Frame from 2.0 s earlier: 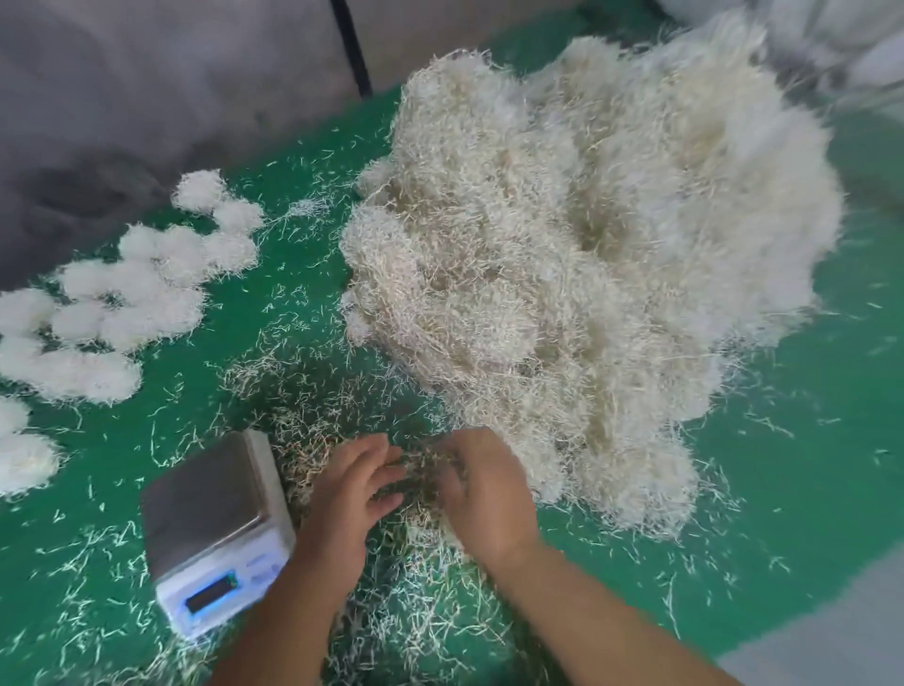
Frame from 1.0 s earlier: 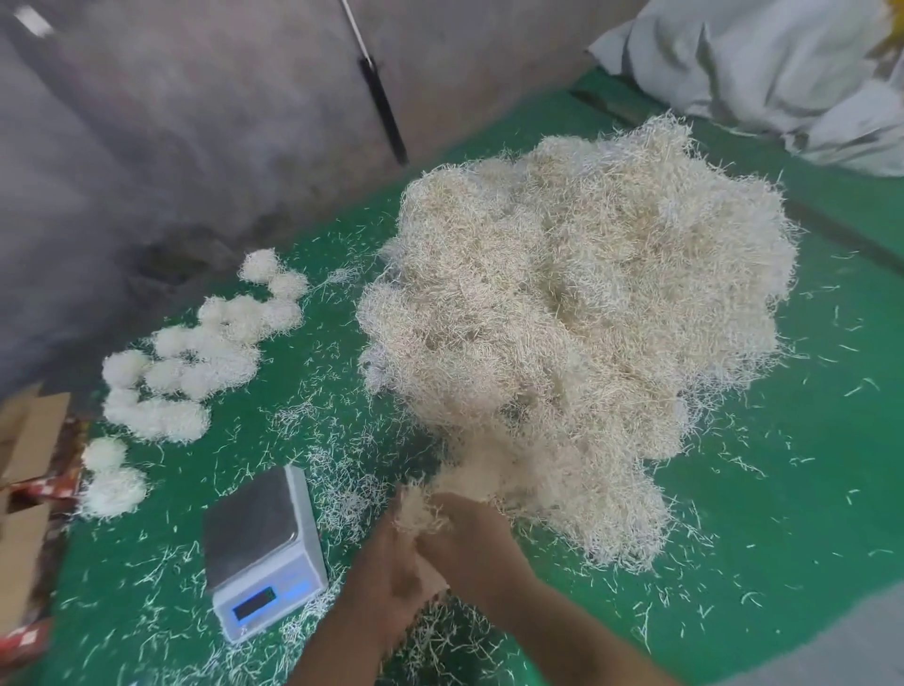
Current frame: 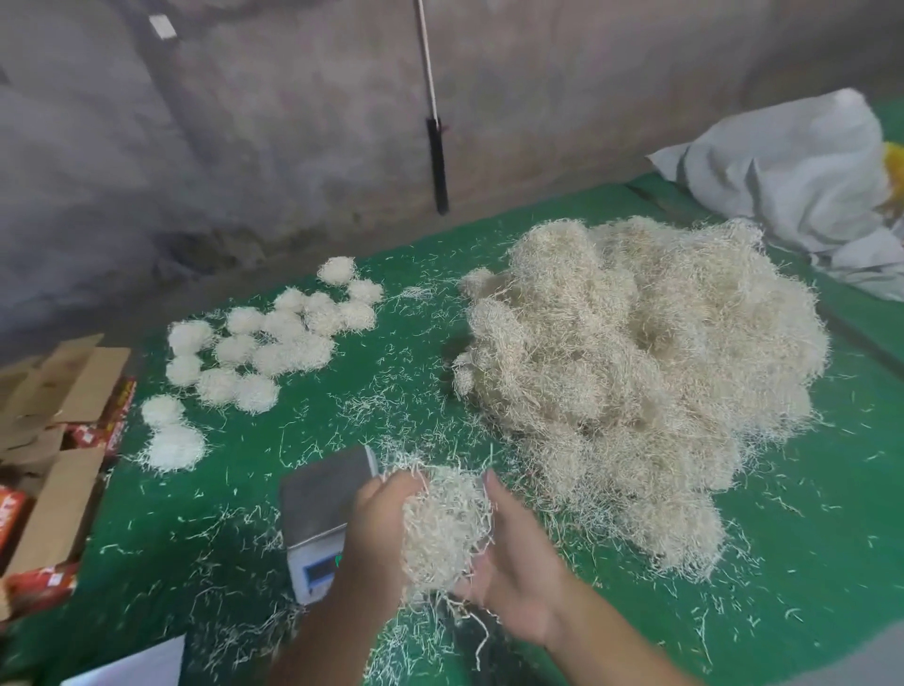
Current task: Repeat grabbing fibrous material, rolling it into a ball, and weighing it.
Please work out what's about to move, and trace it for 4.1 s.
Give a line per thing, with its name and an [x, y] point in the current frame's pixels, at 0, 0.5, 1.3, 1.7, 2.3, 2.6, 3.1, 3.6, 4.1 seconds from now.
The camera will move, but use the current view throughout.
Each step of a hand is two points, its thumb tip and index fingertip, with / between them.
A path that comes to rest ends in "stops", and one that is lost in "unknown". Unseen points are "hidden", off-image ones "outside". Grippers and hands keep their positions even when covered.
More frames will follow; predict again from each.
white fiber ball: [444, 528] [427, 521] [404, 551] [425, 550] [467, 530] [412, 560] [406, 538] [425, 518] [416, 546]
left hand: [427, 478]/[423, 481] [370, 491]/[368, 488] [364, 491]/[397, 501] [412, 517]/[417, 491] [412, 533]/[410, 505] [404, 521]/[465, 531] [378, 495]/[388, 486] [431, 521]/[422, 500] [351, 532]/[406, 532]
right hand: [491, 475]/[447, 493] [421, 484]/[387, 504] [390, 537]/[391, 482] [389, 507]/[358, 530] [446, 486]/[433, 517] [376, 538]/[388, 524] [396, 523]/[404, 496] [407, 485]/[375, 516] [385, 497]/[388, 526]

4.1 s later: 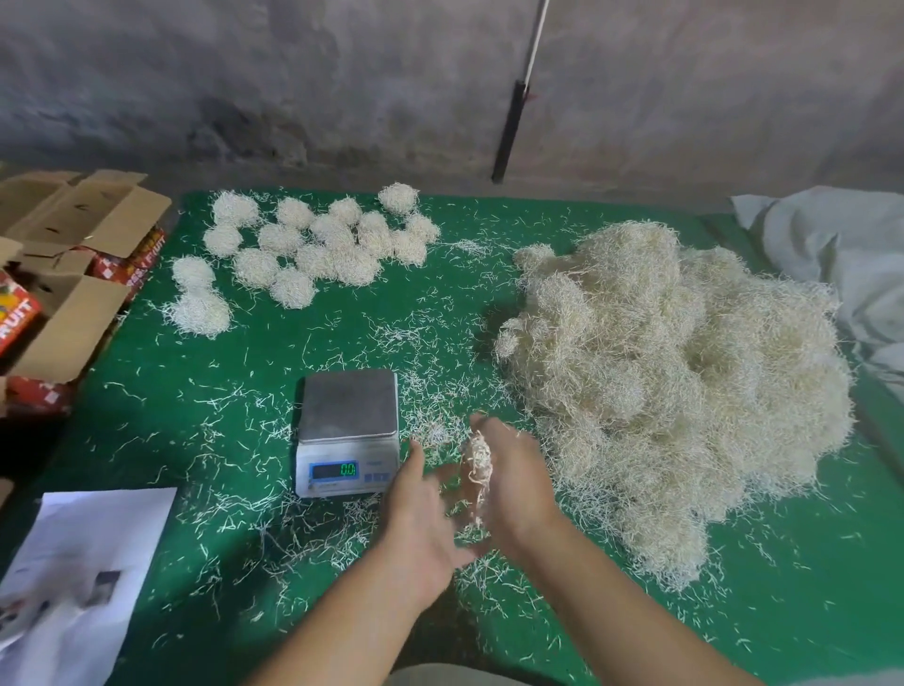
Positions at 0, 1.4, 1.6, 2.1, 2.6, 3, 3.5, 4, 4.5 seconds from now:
white fiber ball: [480, 470] [331, 411] [344, 395] stops
loose white fiber clump: [668, 546] [668, 546] [668, 546] [668, 546] [668, 546] [668, 546] [668, 546] [662, 530] [648, 535]
left hand: [422, 438]/[468, 455] [334, 428]/[318, 397] [337, 411]/[332, 374] [341, 410]/[335, 364] unknown
right hand: [472, 415]/[466, 443] [496, 531]/[487, 543] [545, 598]/[536, 617] [548, 607]/[540, 625] unknown

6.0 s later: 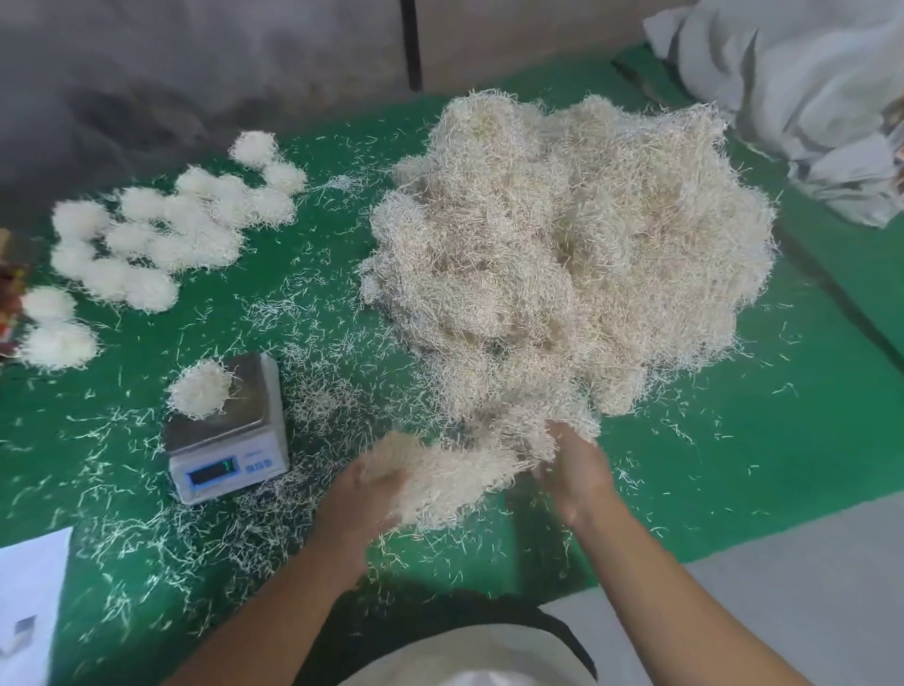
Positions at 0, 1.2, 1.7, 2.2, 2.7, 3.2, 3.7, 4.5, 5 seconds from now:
loose white fiber clump: [487, 457] [419, 493] [544, 448] [555, 408] [424, 444] stops
small white fiber tuft: hidden hidden hidden [390, 371] [345, 460] [174, 503] [31, 570] [113, 529] [113, 517]
left hand: [403, 472]/[379, 455] [348, 461]/[343, 448] unknown
right hand: [543, 423]/[553, 425] [405, 511]/[433, 457] [545, 414]/[566, 397] [594, 364]/[587, 362] [345, 437]/[379, 404] [163, 470]/[201, 480] [228, 422]/[199, 433] [133, 509]/[120, 533] [189, 479]/[182, 505]

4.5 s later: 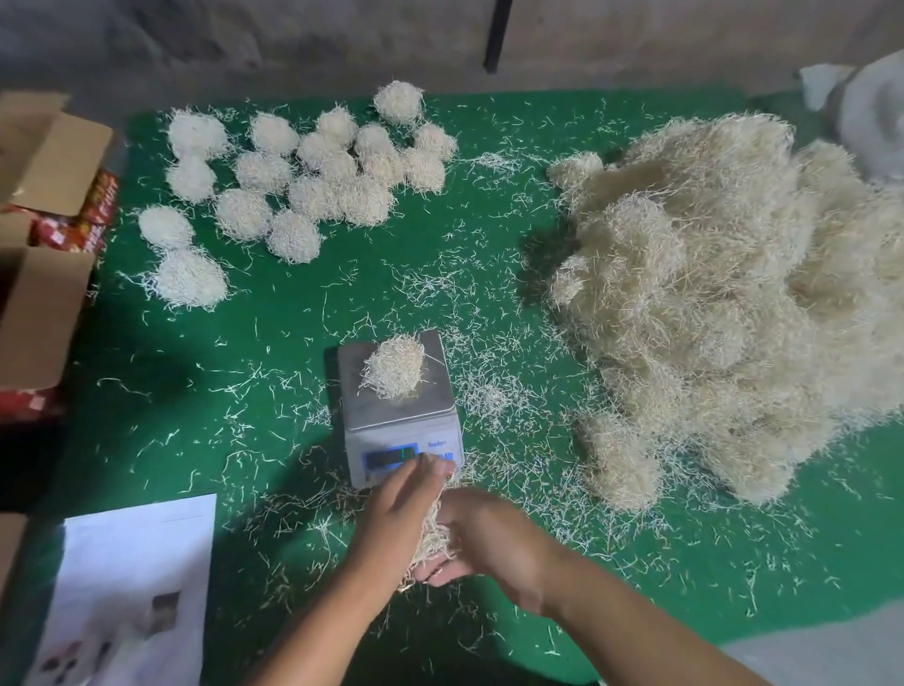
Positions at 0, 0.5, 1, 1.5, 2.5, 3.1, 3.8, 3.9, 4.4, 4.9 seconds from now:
white fiber ball: [394, 366] [394, 366] [394, 366] [394, 366] [413, 384] [427, 410] [489, 500] [491, 492] [502, 498] [465, 515]
small white fiber tuft: [432, 530] [399, 512] [477, 490] [463, 506] hidden hidden hidden hidden hidden hidden
left hand: [447, 461]/[461, 466] [390, 441]/[403, 450] [462, 523]/[479, 483] [463, 516]/[472, 451] [399, 376]/[398, 333] [431, 450]/[437, 367] [499, 482]/[503, 453] [496, 473]/[495, 434] [472, 459]/[508, 478] [465, 480]/[482, 486]
right hand: [434, 508]/[414, 532] [486, 480]/[451, 505] [458, 472]/[423, 476] [453, 472]/[426, 476] [531, 490]/[493, 507] [529, 491]/[493, 510] [523, 423]/[470, 447] [511, 417]/[465, 430] [501, 432]/[473, 449] [461, 505]/[448, 474]

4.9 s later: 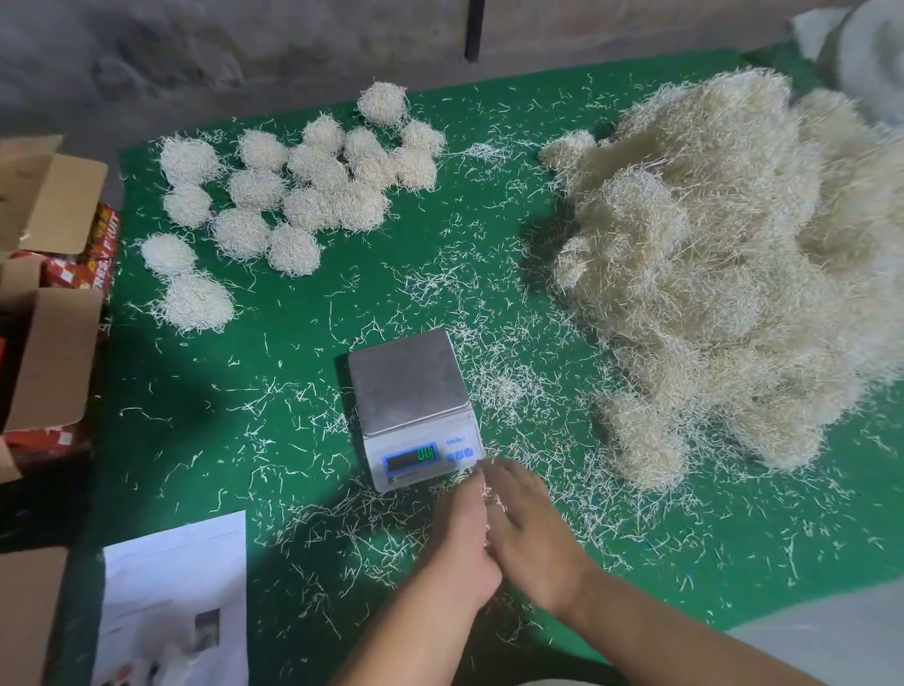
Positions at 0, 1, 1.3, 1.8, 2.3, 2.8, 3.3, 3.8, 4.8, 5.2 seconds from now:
white fiber ball: [490, 509] [408, 375] [422, 366] stops
loose white fiber clump: [644, 441] [644, 441] [644, 441] [644, 441] [644, 441] [641, 429] [630, 455] [646, 431] [611, 464] [618, 472]
left hand: [487, 474]/[504, 479] [417, 382]/[395, 359] [440, 365]/[421, 331] [379, 375]/[392, 365] [385, 382]/[398, 373] [441, 403]/[452, 396] [566, 455]/[574, 446] [647, 410]/[634, 405] [611, 448]/[590, 436] [605, 463]/[613, 457]
right hand: [485, 499]/[469, 469] [568, 496]/[560, 501] [564, 489]/[554, 495] [562, 498]/[555, 502] [569, 523]/[562, 517] [610, 461]/[608, 449] [627, 421]/[618, 426] [681, 405]/[660, 380] [836, 239]/[841, 229] outside

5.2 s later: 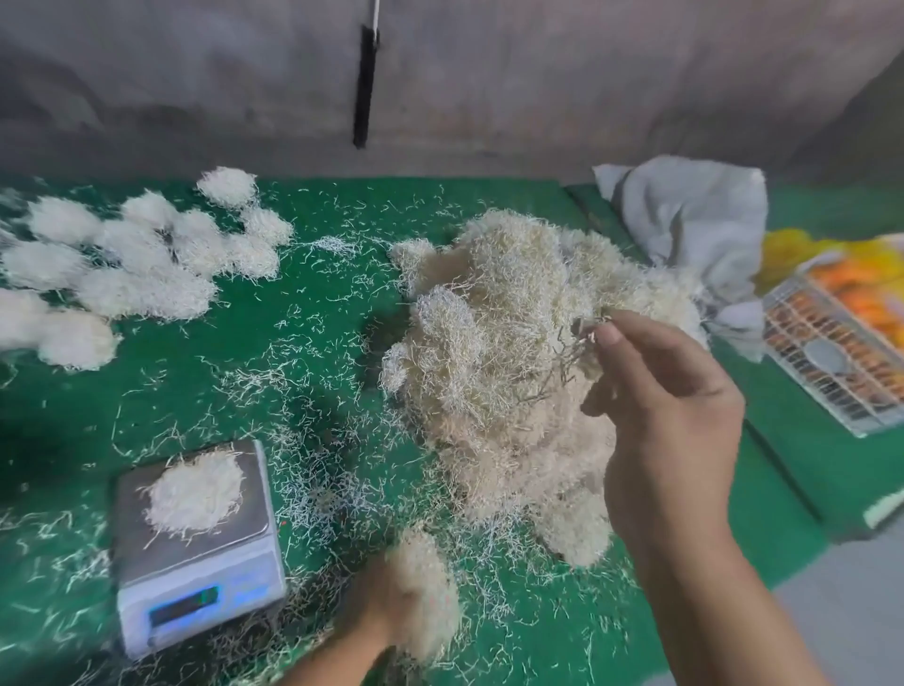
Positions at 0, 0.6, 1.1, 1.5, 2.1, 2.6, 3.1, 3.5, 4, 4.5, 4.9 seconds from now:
left hand: [406, 589]/[414, 582] [322, 446]/[410, 466] [231, 565]/[263, 573] [84, 451]/[124, 447] [163, 420]/[192, 420] [196, 447]/[215, 433] [153, 432]/[184, 410] [138, 466]/[166, 448] [128, 495]/[158, 480] [72, 517]/[91, 524] [211, 509]/[166, 412]
right hand: [605, 341]/[608, 327] [376, 467]/[368, 461] [264, 612]/[254, 584] [347, 590]/[341, 584] [389, 594]/[380, 599] [376, 590]/[367, 588] [378, 583]/[370, 584] [372, 593]/[363, 591] [396, 577]/[389, 574] [389, 598]/[381, 599] [388, 595]/[379, 599]

